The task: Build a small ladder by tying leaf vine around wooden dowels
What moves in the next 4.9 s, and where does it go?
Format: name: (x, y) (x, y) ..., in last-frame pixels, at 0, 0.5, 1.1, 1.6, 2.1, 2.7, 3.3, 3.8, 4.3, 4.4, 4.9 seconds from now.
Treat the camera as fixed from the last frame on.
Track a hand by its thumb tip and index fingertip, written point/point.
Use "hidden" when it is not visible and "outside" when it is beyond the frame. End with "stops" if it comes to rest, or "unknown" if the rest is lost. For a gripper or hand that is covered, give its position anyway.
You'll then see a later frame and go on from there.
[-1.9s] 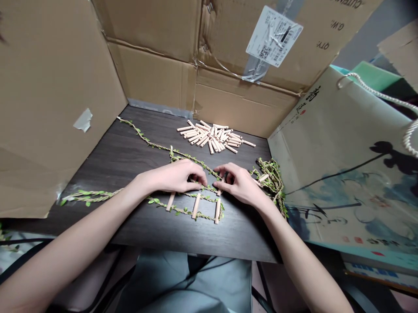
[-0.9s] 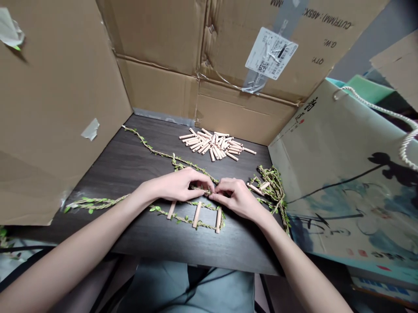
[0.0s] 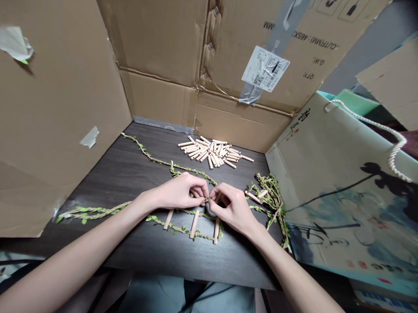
left hand: (200, 201)/(206, 202) (201, 199)/(207, 198) (203, 197)/(207, 196) (203, 196)/(206, 195) (208, 195)/(213, 196) (208, 198)/(210, 199) (202, 196)/(208, 197) (201, 197)/(206, 199) (197, 196)/(204, 199) stops
right hand: (211, 201)/(211, 201) (213, 198)/(213, 201) (214, 197)/(213, 197) (213, 197)/(212, 198) (213, 196)/(213, 198) (215, 200)/(214, 201) (217, 199)/(214, 199) (218, 197)/(216, 199) (220, 195)/(219, 198) (218, 197)/(213, 193) (221, 193)/(219, 194)

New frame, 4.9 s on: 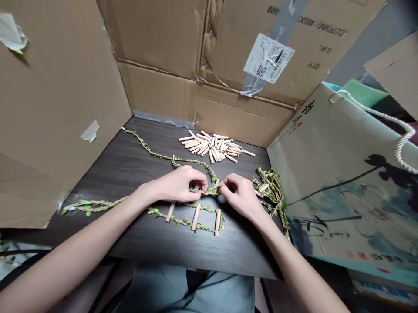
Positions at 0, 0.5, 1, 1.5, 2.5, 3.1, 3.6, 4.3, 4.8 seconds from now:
leaf vine strand with a single wooden dowel: (212, 186) (213, 184) (212, 186) (208, 188) (208, 192) (217, 198) (216, 190) (204, 182) (203, 188)
left hand: (197, 192)/(204, 194) (195, 193)/(200, 195) (195, 192)/(201, 194) (197, 193)/(202, 195) (198, 193)/(200, 195) (200, 190)/(213, 186) (228, 203)/(216, 196) (208, 168)/(202, 176) (182, 170)/(168, 178)
right hand: (222, 187)/(220, 188) (226, 180)/(227, 186) (222, 182)/(224, 185) (213, 191)/(210, 191) (214, 191)/(217, 194) (264, 156)/(257, 164) (177, 141)/(175, 112) (206, 194)/(215, 189) (222, 200)/(224, 199)

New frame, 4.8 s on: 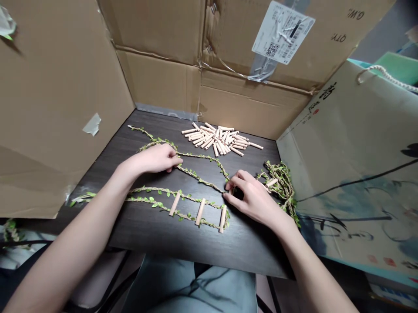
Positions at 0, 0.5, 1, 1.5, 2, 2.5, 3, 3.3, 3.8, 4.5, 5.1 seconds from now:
leaf vine strand with a single wooden dowel: (206, 182) (217, 178) (213, 193) (216, 192) (216, 191) (221, 179) (216, 182) (211, 183) (199, 174) (200, 172) (214, 180)
left hand: (184, 164)/(170, 171) (210, 179)/(208, 177) (199, 194)/(198, 197) (207, 196)/(210, 201) (205, 197)/(209, 202) (217, 177)/(227, 173) (209, 179)/(206, 181) (192, 180)/(191, 182) (156, 156)/(156, 158) (145, 145)/(153, 132) (209, 205)/(207, 195)
right hand: (226, 194)/(228, 194) (223, 192)/(224, 195) (223, 197)/(224, 200) (223, 199)/(222, 198) (223, 199)/(222, 194) (226, 185)/(228, 182) (223, 187)/(228, 189) stops

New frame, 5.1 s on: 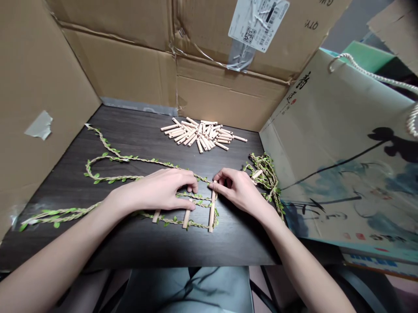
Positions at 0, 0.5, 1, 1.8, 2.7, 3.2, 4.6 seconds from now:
leaf vine strand with a single wooden dowel: (200, 179) (200, 178) (201, 179) (199, 179) (192, 175) (192, 177) (199, 183)
left hand: (196, 206)/(194, 195) (188, 208)/(191, 197) (190, 206)/(191, 200) (185, 197)/(187, 198) (189, 195)/(184, 200) (194, 195)/(194, 201) (191, 197)/(191, 202)
right hand: (209, 185)/(216, 185) (205, 216)/(211, 199) (208, 217)/(212, 201) (206, 209)/(210, 203) (195, 200)/(196, 201) (199, 197)/(198, 199) (206, 195)/(209, 189)

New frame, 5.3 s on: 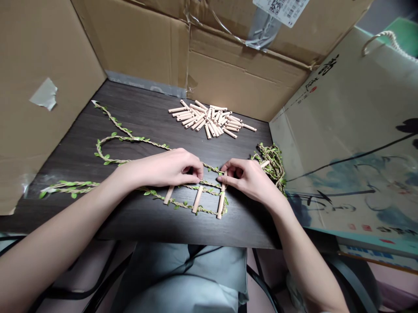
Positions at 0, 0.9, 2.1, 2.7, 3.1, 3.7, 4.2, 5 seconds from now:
leaf vine strand with a single wooden dowel: (209, 168) (209, 168) (205, 165) (206, 166) (208, 168) (213, 160) (212, 156) (209, 155)
left hand: (200, 180)/(199, 184) (198, 181)/(199, 185) (197, 179)/(195, 184) (201, 179)/(197, 183) (205, 170)/(205, 171) (215, 156)/(211, 156) (218, 156)/(215, 158) (210, 162)/(213, 155)
right hand: (218, 179)/(221, 176) (217, 178)/(222, 175) (206, 185)/(208, 187) (205, 182)/(206, 186) (210, 175)/(210, 183) (215, 163)/(211, 171) (216, 161)/(209, 161) (210, 164)/(207, 161)

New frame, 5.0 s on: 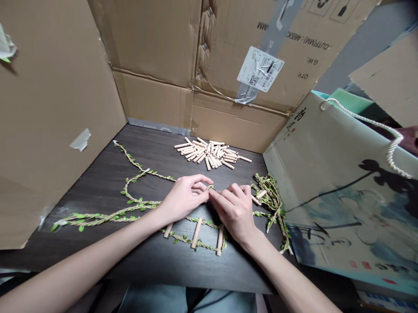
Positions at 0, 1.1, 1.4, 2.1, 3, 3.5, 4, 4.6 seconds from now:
leaf vine strand with a single wooden dowel: (210, 187) (196, 187) (199, 187) (211, 189) (210, 188) (206, 195) (202, 189) (199, 188)
left hand: (211, 194)/(214, 186) (158, 174)/(145, 167) (152, 179)/(146, 182) (212, 194)/(206, 201) (213, 190)/(212, 183) (215, 190)/(210, 195) (197, 169)/(194, 175) (161, 150)/(161, 152)
right hand: (211, 195)/(209, 193) (213, 194)/(212, 197) (213, 194)/(212, 198) (215, 193)/(213, 195) (215, 192)/(212, 193) (210, 196)/(208, 195) (209, 199)/(207, 199) (212, 200)/(211, 202)

